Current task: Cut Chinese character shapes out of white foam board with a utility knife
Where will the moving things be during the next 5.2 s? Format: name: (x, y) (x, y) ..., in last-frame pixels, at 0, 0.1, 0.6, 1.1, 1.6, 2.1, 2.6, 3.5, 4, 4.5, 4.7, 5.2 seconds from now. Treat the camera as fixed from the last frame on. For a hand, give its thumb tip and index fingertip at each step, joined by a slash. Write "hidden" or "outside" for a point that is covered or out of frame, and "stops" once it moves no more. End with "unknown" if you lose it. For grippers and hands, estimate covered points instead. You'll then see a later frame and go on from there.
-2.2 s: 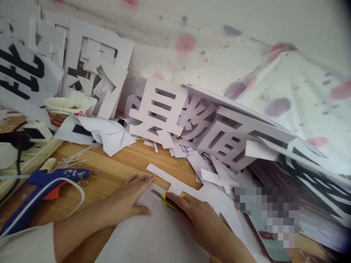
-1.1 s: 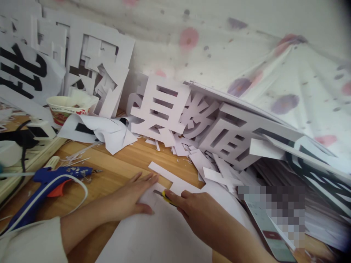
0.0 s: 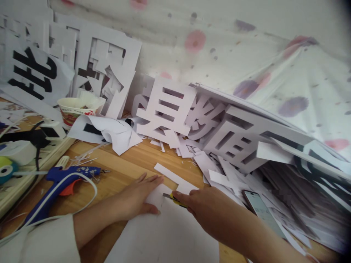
yellow and black utility knife: (175, 199) (176, 199) (177, 200) (180, 202) (180, 203) (176, 198) (174, 198) (223, 236) (224, 236) (215, 230) (216, 230) (221, 234)
partly cut white foam board character: (168, 230) (167, 230) (168, 231) (168, 231) (168, 231) (167, 230) (166, 233) (172, 235) (173, 237) (173, 241) stops
left hand: (158, 210)/(165, 179) (159, 211)/(165, 180) (160, 212)/(166, 180) (158, 212)/(165, 180) (161, 213)/(166, 180) (159, 212)/(166, 180) (159, 213)/(167, 181) (160, 204)/(178, 190) (168, 233)/(177, 193) (169, 231)/(175, 191) unknown
right hand: (201, 207)/(176, 198) (202, 207)/(176, 198) (204, 212)/(178, 201) (197, 209)/(178, 197) (196, 210)/(178, 199) (199, 203)/(179, 200) (198, 205)/(175, 198) (239, 248)/(216, 223) (241, 248)/(217, 224) (240, 241)/(212, 224) (245, 242)/(213, 225) (253, 246)/(218, 228)

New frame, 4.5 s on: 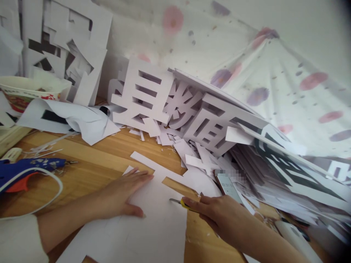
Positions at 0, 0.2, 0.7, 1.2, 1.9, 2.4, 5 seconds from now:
yellow and black utility knife: (185, 205) (186, 206) (190, 208) (191, 208) (197, 211) (196, 211) (172, 260)
partly cut white foam board character: (146, 221) (146, 221) (146, 221) (146, 220) (147, 220) (146, 220) (140, 226)
right hand: (204, 211)/(182, 201) (209, 211)/(184, 202) (214, 213)/(188, 204) (214, 214)/(189, 205) (214, 216)/(193, 205) (210, 216)/(191, 204) outside/(171, 249)

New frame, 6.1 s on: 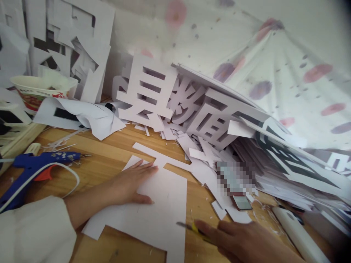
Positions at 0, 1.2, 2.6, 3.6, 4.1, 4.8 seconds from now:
yellow and black utility knife: (198, 232) (210, 198) stops
partly cut white foam board character: (151, 208) (150, 185) (161, 180) (153, 167) (169, 153) (170, 152)
left hand: (152, 201)/(158, 169) (139, 150)/(137, 139) (153, 168)/(153, 156) (140, 153)/(143, 149) (130, 148)/(135, 140) (137, 153)/(135, 144)
right hand: (222, 232)/(198, 214) (175, 169)/(179, 156) (151, 171)/(144, 161) (149, 197)/(139, 179) (206, 161)/(199, 157) (208, 155)/(200, 154)

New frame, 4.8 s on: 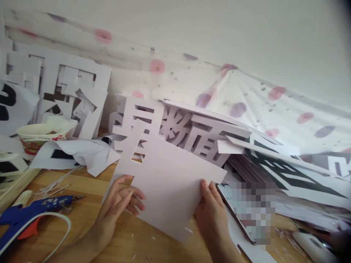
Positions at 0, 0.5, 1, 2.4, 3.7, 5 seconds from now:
yellow and black utility knife: (212, 235) (212, 235) (206, 225) (159, 217) (158, 216) (162, 222)
partly cut white foam board character: (165, 184) (152, 203) (145, 223) (150, 250) (152, 256) (152, 255)
left hand: (131, 191)/(131, 179) (123, 173)/(131, 172) (135, 187)/(133, 179) (144, 226)/(151, 198) (142, 228)/(151, 198) (142, 229)/(150, 198)
right hand: (203, 182)/(195, 181) (143, 259)/(134, 237) (201, 210)/(207, 211) (167, 219)/(154, 206) (175, 221)/(152, 210) (168, 221)/(155, 218)

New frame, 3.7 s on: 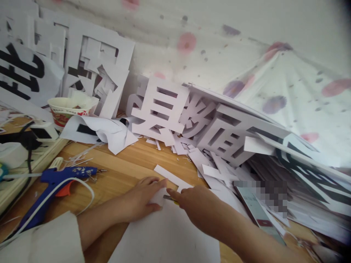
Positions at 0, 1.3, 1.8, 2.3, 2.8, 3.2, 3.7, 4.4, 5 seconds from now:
yellow and black utility knife: (175, 200) (179, 206) (184, 208) (180, 207) (179, 206) (173, 198) (173, 198) (170, 197) (179, 200)
right hand: (192, 207)/(169, 193) (185, 207)/(171, 201) (186, 207)/(171, 203) (185, 209)/(169, 200) (187, 206)/(171, 201) (192, 202)/(176, 202) (190, 199)/(169, 195) (187, 195)/(173, 201) (192, 201)/(174, 197)

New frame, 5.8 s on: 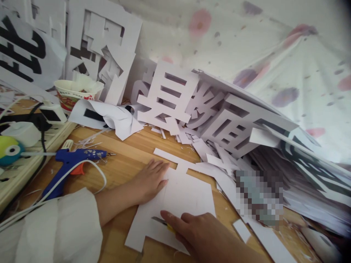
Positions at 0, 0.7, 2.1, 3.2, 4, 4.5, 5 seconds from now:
yellow and black utility knife: (169, 227) (159, 219) (162, 220) (175, 227) (165, 221) hidden hidden
partly cut white foam board character: (174, 204) (173, 204) (173, 204) (173, 206) (173, 205) (152, 220) (171, 199)
right hand: (187, 234)/(162, 213) (192, 239)/(159, 208) (191, 244)/(162, 213) (207, 243)/(168, 218) (193, 238)/(168, 217) unknown

